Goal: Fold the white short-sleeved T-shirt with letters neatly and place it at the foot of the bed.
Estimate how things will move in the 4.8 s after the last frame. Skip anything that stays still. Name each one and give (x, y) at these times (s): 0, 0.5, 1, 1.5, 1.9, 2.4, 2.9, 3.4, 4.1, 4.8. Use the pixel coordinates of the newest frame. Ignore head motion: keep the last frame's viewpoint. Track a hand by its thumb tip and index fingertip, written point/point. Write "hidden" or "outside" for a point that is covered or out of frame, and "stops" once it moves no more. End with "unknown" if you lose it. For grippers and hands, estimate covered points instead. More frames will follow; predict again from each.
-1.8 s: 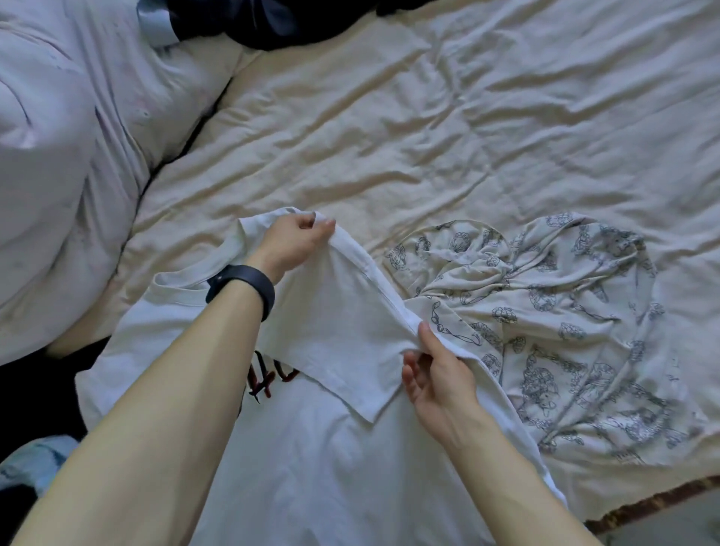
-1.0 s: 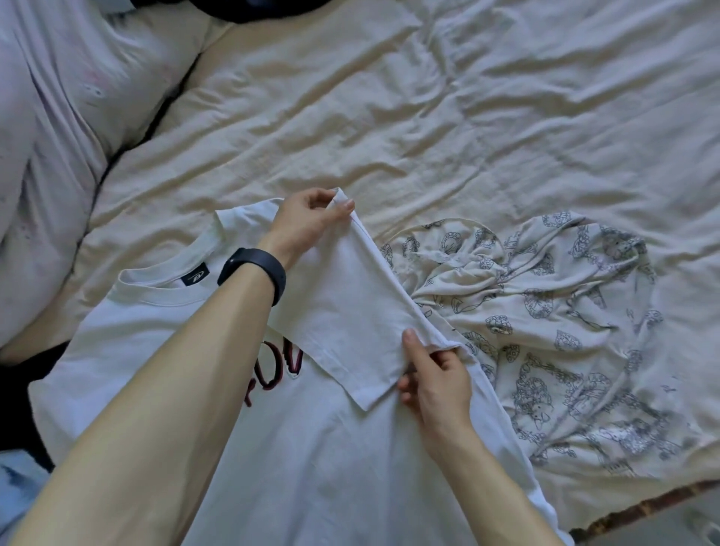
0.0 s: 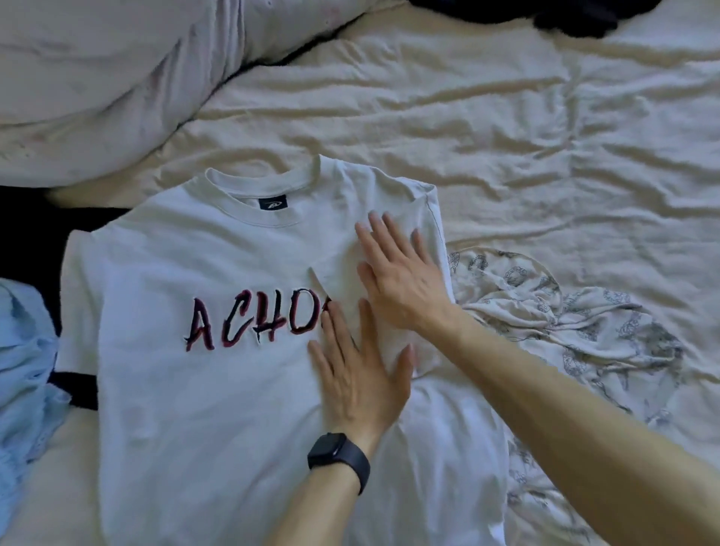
white T-shirt with red letters: (287, 383) (277, 388) (287, 395) (287, 395) (270, 386) (221, 397) (220, 427) (293, 406) (251, 399) (267, 394)
left hand: (405, 346)/(358, 306) (375, 336)/(354, 294) (325, 334)/(317, 289) (69, 395)/(48, 385) (63, 362)/(76, 359) outside/(8, 385) outside/(12, 403) (128, 406)/(108, 365) (95, 379)/(96, 406) (154, 296)/(138, 254)
right hand: (365, 261)/(367, 224) (385, 302)/(390, 259) (373, 347)/(400, 292) (104, 327)/(128, 275) (68, 255)/(88, 230) outside/(6, 268) (93, 268)/(16, 263) (145, 253)/(176, 245) (93, 238)/(111, 225) (162, 376)/(187, 313)

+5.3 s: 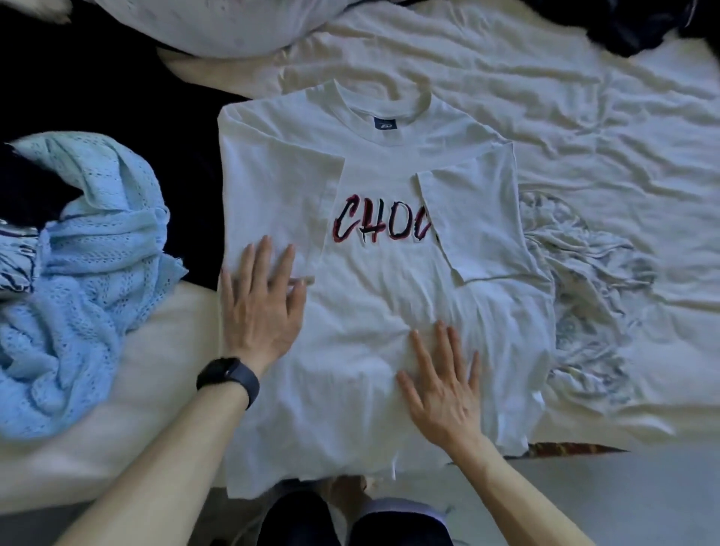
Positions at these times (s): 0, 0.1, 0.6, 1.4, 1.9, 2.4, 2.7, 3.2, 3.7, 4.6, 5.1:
white T-shirt with red letters: (382, 293) (382, 293) (396, 317) (419, 381) (425, 408) (439, 483) (454, 541) (493, 536) (421, 327) (399, 282) (403, 265)
left hand: (297, 285)/(284, 249) (285, 343)/(262, 310) (280, 474)/(264, 476) outside outside outside outside outside (164, 268)/(178, 252) (220, 167)/(194, 161) (210, 133)/(193, 135)
right hand: (403, 373)/(419, 330) (444, 403)/(463, 366) (513, 435)/(515, 447) (579, 513)/(582, 535) (618, 531)/(607, 537) outside outside outside (629, 309)/(617, 290) (531, 188)/(536, 204) (551, 173)/(551, 178)

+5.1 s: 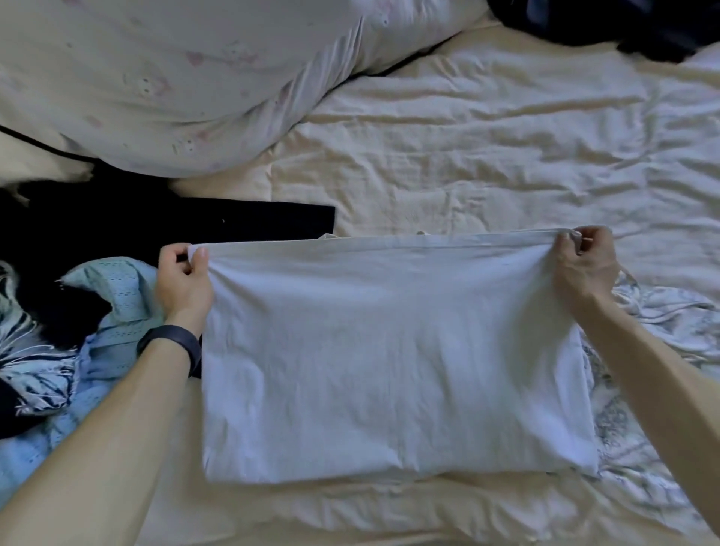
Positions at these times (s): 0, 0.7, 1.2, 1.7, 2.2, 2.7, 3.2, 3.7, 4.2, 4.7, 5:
white T-shirt with red letters: (394, 355) (390, 351) (386, 348) (386, 353) (382, 349) (382, 349) (387, 342) (394, 343) (390, 342) (400, 350) (401, 349)
left hand: (199, 248)/(189, 249) (352, 393)/(346, 351) (316, 427)/(302, 385) (358, 303)/(354, 266) (460, 382)/(448, 340) (558, 461)/(565, 395) (566, 455)/(571, 416) (577, 467)/(563, 417) (550, 467)/(558, 406) (580, 427)/(572, 464) (605, 468)/(586, 449)
right hand: (571, 233)/(575, 234) (411, 386)/(418, 342) (452, 425)/(461, 382) (387, 303)/(389, 266) (466, 360)/(467, 319) (613, 373)/(628, 333) (617, 372)/(632, 332) (601, 488)/(596, 467) (599, 469)/(605, 477) (643, 392)/(630, 397) (587, 306)/(566, 333)

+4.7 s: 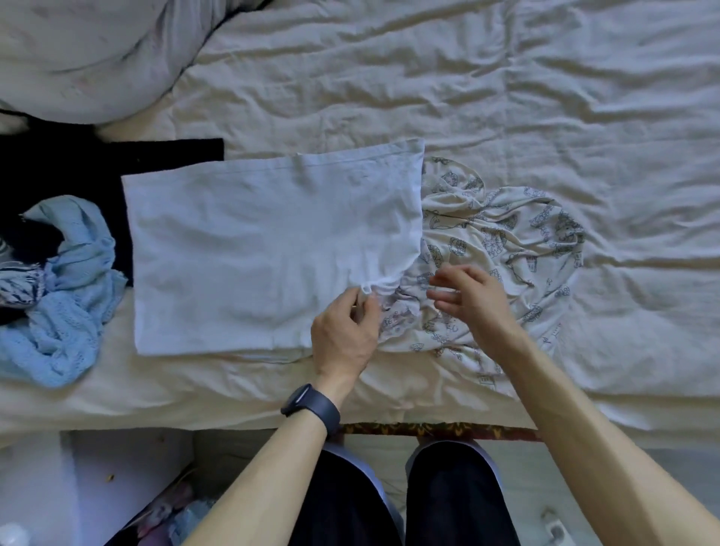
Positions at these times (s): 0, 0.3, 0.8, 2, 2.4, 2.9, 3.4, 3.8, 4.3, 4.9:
white T-shirt with red letters: (270, 253) (267, 252) (259, 254) (198, 263) (207, 254) (212, 256) (223, 264) (223, 275) (246, 389) (226, 357)
left hand: (370, 293)/(359, 320) (339, 304)/(343, 298) (289, 307)/(296, 306) (132, 339)/(130, 342) (137, 340)/(131, 342) (141, 321)/(148, 331) (146, 348)/(153, 344) (145, 370)/(151, 361) (161, 494)/(159, 474) (115, 383)/(106, 393)
right hand: (440, 269)/(435, 276) (376, 194)/(380, 224) (362, 197)/(362, 192) (129, 230)/(127, 218) (109, 276)/(126, 248) (243, 328)/(261, 342) (253, 345)/(260, 347) (264, 354)/(267, 360) (287, 483)/(293, 479) (254, 364)/(260, 380)

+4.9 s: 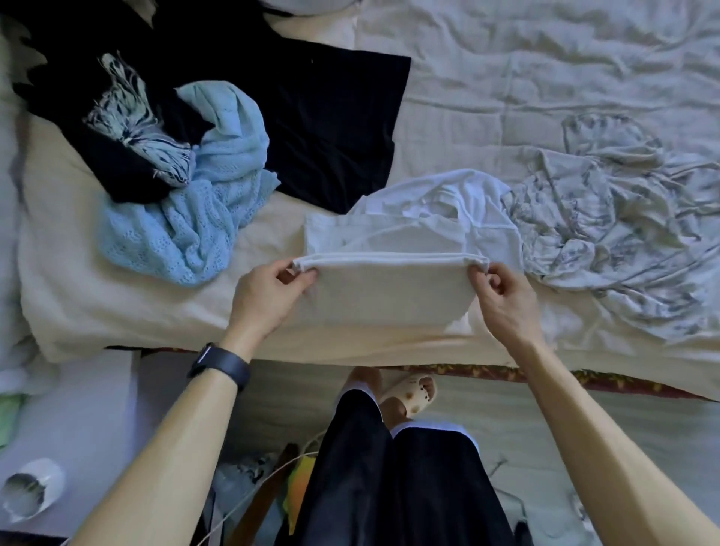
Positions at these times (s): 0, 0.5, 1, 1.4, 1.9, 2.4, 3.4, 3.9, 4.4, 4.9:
white T-shirt with red letters: (388, 276) (388, 258) (390, 252) (385, 263) (381, 260) (385, 263) (466, 280) hidden hidden hidden
left hand: (313, 271)/(306, 279) (321, 209)/(314, 224) (366, 233)/(349, 201) (386, 261)/(387, 226) (354, 249)/(335, 214) (327, 247)/(321, 248) (396, 239)/(385, 208) unknown
right hand: (475, 266)/(473, 285) (465, 218)/(465, 236) (453, 229)/(473, 223) (408, 248)/(421, 216) (417, 248)/(441, 217) (447, 250)/(457, 252) (566, 287)/(569, 270) unknown

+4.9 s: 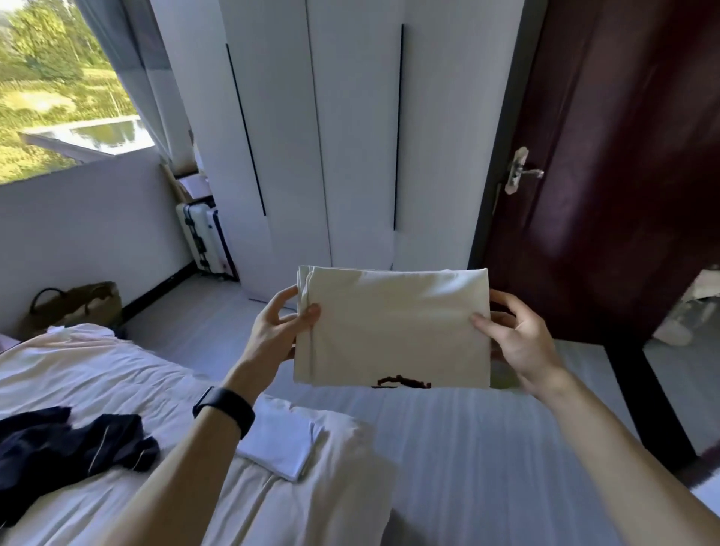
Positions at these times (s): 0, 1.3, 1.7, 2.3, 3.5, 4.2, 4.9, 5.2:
white T-shirt with red letters: (394, 328) (317, 391) (284, 401) (274, 433) (277, 437) (278, 441) (284, 442) (284, 442)
left hand: (318, 309)/(309, 288) (305, 425)/(296, 435) (296, 424)/(300, 445) (298, 450)/(304, 468) (284, 429)/(271, 453) (290, 436)/(274, 462) (294, 437)/(287, 454) (326, 506)/(309, 536)
right hand: (471, 314)/(478, 292) (305, 347)/(298, 348) (249, 375)/(243, 381) (233, 417)/(227, 424) (259, 432)/(241, 448) (256, 439)/(236, 454) (254, 414)/(245, 431) (272, 414)/(256, 429)

